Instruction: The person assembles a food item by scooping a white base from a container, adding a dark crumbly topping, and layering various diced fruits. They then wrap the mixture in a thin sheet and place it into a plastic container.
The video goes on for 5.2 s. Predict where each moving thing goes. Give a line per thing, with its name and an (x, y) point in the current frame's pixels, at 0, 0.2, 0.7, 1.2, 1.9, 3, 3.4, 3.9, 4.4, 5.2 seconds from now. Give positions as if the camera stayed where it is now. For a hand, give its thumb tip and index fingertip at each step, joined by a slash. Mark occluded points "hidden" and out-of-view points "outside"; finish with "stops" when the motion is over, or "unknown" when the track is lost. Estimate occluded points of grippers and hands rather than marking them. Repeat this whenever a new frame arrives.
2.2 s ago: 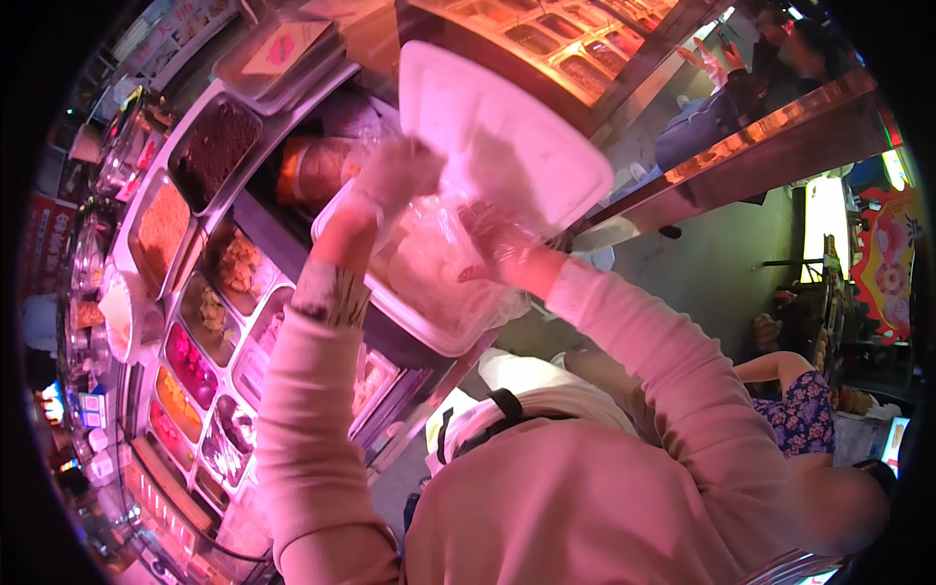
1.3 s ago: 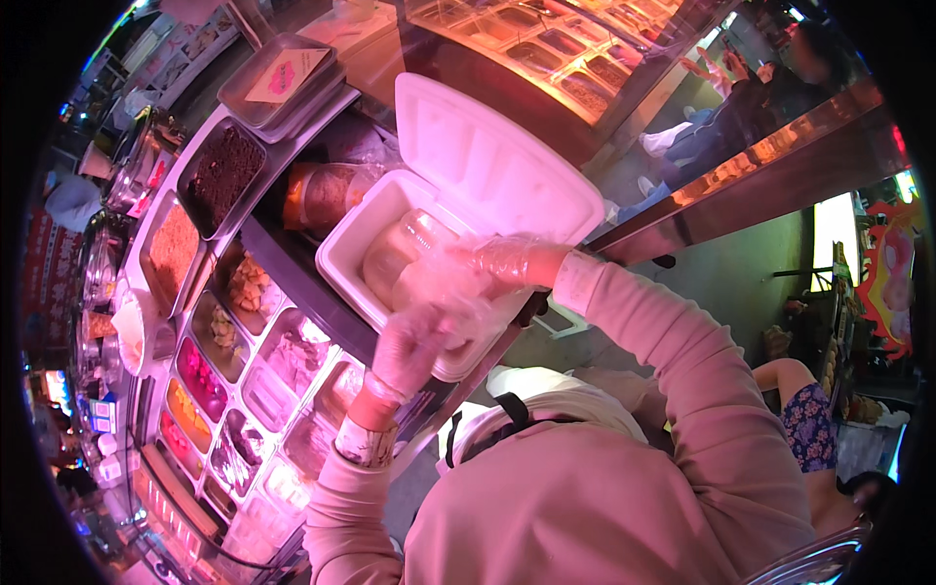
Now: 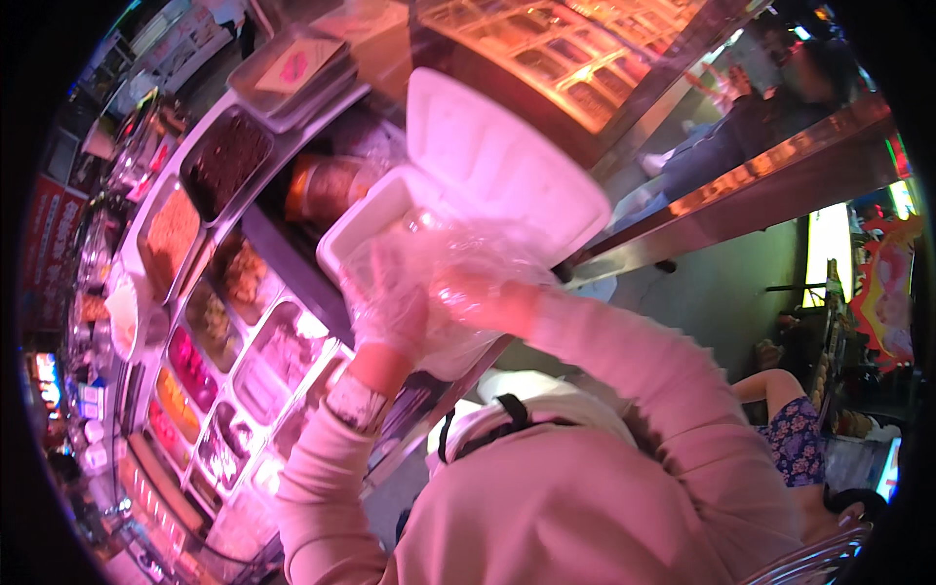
clear plastic bag of dough: (453, 285) (439, 283) (452, 283) (444, 281) (451, 272) (430, 302) (437, 301) (437, 299) (425, 297) (450, 287)
white dough ball: hidden hidden hidden hidden hidden (392, 275) (400, 272) (394, 268) (363, 272) (408, 278)
left hand: (430, 328)/(411, 262) (447, 323)/(426, 264) (495, 358)/(486, 316) (469, 298)/(449, 278) (477, 308)/(467, 291) (392, 291)/(373, 243) (461, 296)/(408, 246) (424, 281)/(406, 260) (374, 268)/(371, 245) (434, 277)/(417, 263)
right hand: (435, 303)/(432, 302) (431, 304)/(430, 302) (426, 262)/(421, 259) (438, 231)/(429, 224) (415, 236)/(409, 224) (413, 266)/(407, 258) (414, 272)/(401, 248) (420, 263)/(419, 249) (415, 264)/(417, 259) (414, 254)/(393, 233)

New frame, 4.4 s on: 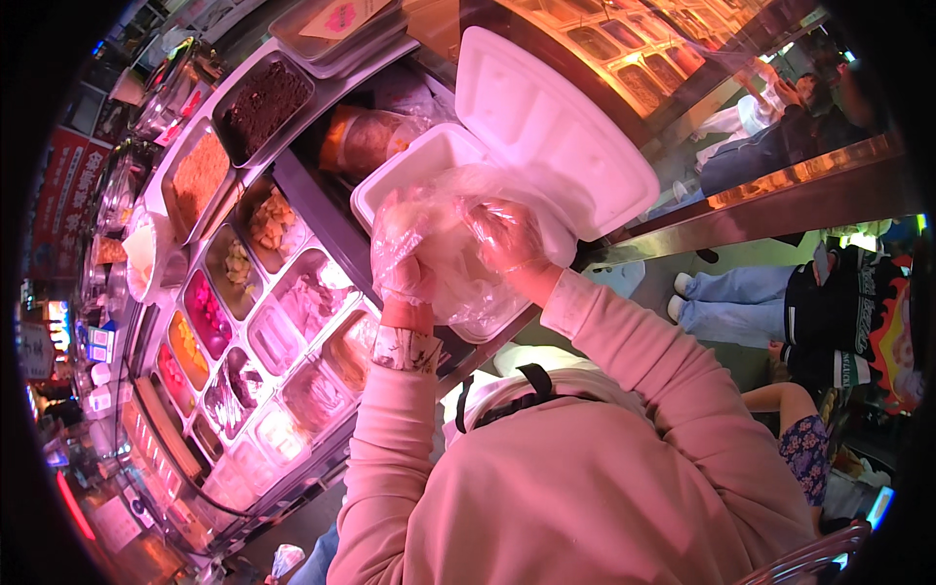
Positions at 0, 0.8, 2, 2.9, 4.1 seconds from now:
clear plastic bag of dough: (462, 254) (490, 248) (477, 230) (474, 213) (473, 211)
white dough ball: (399, 222) (445, 235) (420, 231) (419, 224) (350, 293)
left hand: (412, 220)/(410, 196) (473, 236)/(456, 220) (465, 217)/(456, 216) (415, 213)/(433, 198) (389, 267)/(343, 248)
right hand: (456, 220)/(457, 215) (455, 210)/(435, 186) (505, 220)/(495, 199) (509, 222)/(510, 184) (406, 341)/(405, 319)

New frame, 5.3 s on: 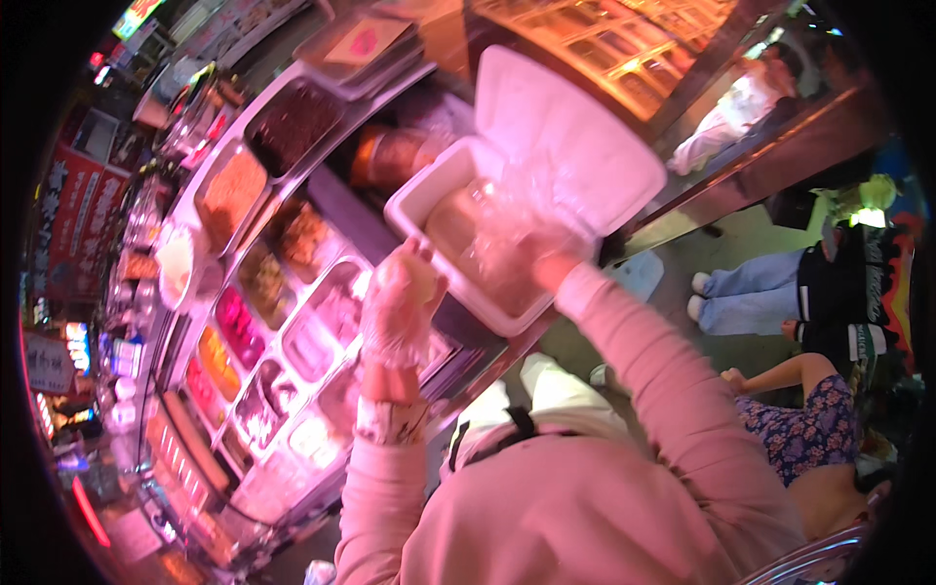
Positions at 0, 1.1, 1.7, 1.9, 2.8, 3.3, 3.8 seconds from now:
white dough ball: (411, 276) (427, 294) (377, 361) (352, 393) (329, 420) (335, 420) (344, 404)
metal spatula: hidden hidden (349, 320) (349, 320) (378, 307) (378, 310) (364, 298)
left hand: (399, 273)/(407, 249) (369, 299)/(418, 273) (386, 371)/(387, 337) (371, 401)/(363, 366) (300, 423)/(319, 404) (308, 430)/(323, 408) (314, 411)/(332, 389)
right hand: (516, 249)/(499, 224) (434, 240)/(435, 270) (393, 348)/(377, 337) (368, 406)/(338, 383) (383, 300)/(382, 298) (397, 317)/(400, 318) (346, 286)/(350, 282)

